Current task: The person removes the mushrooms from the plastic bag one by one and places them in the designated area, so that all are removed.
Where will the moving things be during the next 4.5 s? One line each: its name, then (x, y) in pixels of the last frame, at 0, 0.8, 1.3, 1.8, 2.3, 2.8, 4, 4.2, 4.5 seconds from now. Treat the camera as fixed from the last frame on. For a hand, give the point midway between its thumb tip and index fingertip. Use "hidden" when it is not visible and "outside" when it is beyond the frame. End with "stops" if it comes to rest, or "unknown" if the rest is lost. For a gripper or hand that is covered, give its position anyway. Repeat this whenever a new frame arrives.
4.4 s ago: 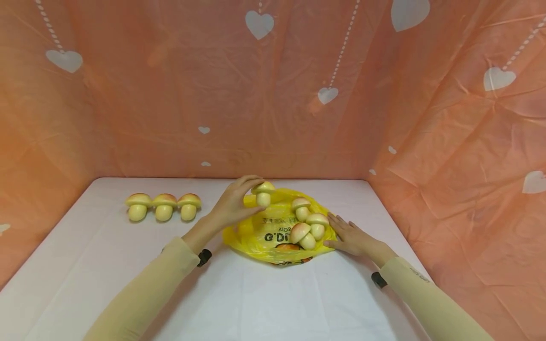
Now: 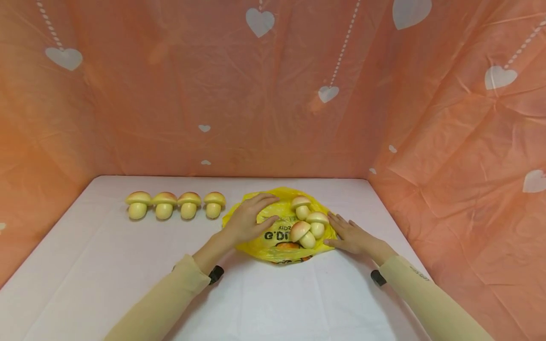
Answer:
toy mushroom: (303, 234) (306, 236) (305, 234) (302, 231) (301, 231) (300, 228) (264, 213) (256, 212) (242, 213)
left hand: (276, 210) (302, 236) (304, 232) (303, 232) (302, 232) (300, 230) (262, 218) (253, 217) (240, 217)

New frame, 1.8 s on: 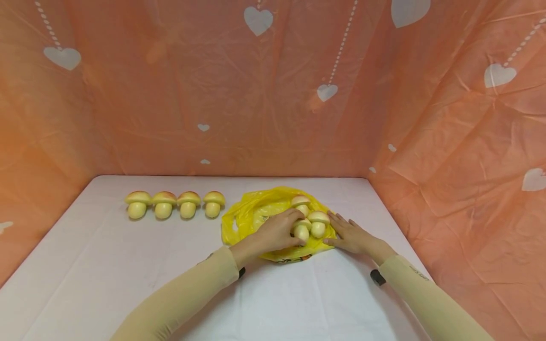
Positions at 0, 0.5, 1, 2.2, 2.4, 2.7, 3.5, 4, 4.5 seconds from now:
toy mushroom: (301, 230) (300, 230) (299, 227) (262, 212) (254, 211) (241, 212) (202, 217) (175, 219) (155, 222)
left hand: (302, 231) (301, 232) (299, 229) (261, 217) (252, 216) (239, 217) (198, 221) (169, 224) (150, 225)

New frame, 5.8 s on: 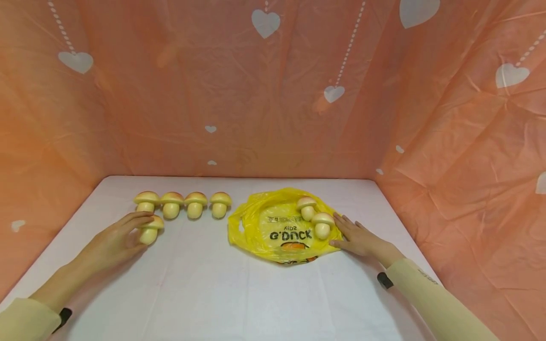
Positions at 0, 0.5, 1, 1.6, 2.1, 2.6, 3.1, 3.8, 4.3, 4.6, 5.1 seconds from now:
left hand: (145, 234) (148, 233) (161, 220) (204, 207) (239, 202) (272, 203) (298, 208) (321, 219) (325, 225) stops

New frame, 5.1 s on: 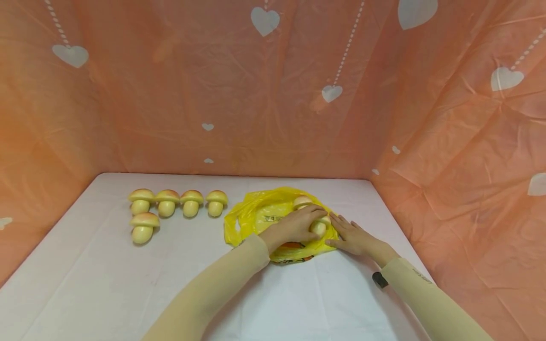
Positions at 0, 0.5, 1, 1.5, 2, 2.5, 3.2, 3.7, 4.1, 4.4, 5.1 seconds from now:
toy mushroom: (319, 224) (322, 223) (319, 220) (305, 213) (282, 209) (256, 208) (221, 209) (195, 212) (183, 218) (177, 222) (174, 227)
left hand: (321, 225) (323, 224) (318, 220) (304, 214) (280, 210) (253, 209) (218, 210) (193, 214) (182, 219) (176, 220) (173, 227)

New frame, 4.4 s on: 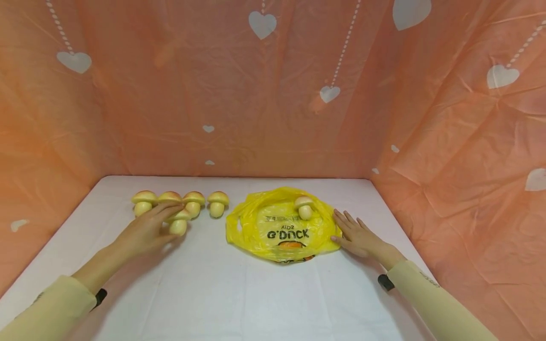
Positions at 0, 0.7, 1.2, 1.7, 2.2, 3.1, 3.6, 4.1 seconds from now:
left hand: (178, 221) (175, 229) (175, 229) (180, 225) (201, 204) (256, 191) (280, 195) (297, 198)

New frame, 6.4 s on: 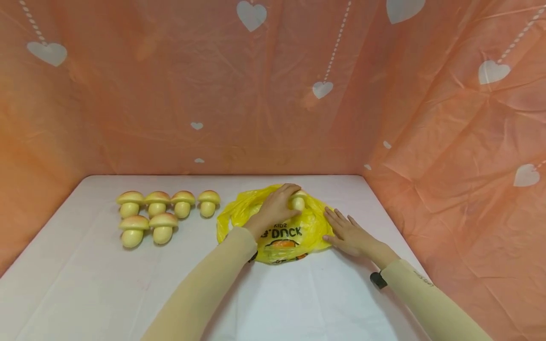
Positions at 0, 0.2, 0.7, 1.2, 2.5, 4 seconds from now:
toy mushroom: (298, 201) (299, 199) (300, 193) (287, 190) (225, 203) (193, 226)
left hand: (298, 199) (300, 197) (299, 192) (285, 189) (222, 202) (190, 226)

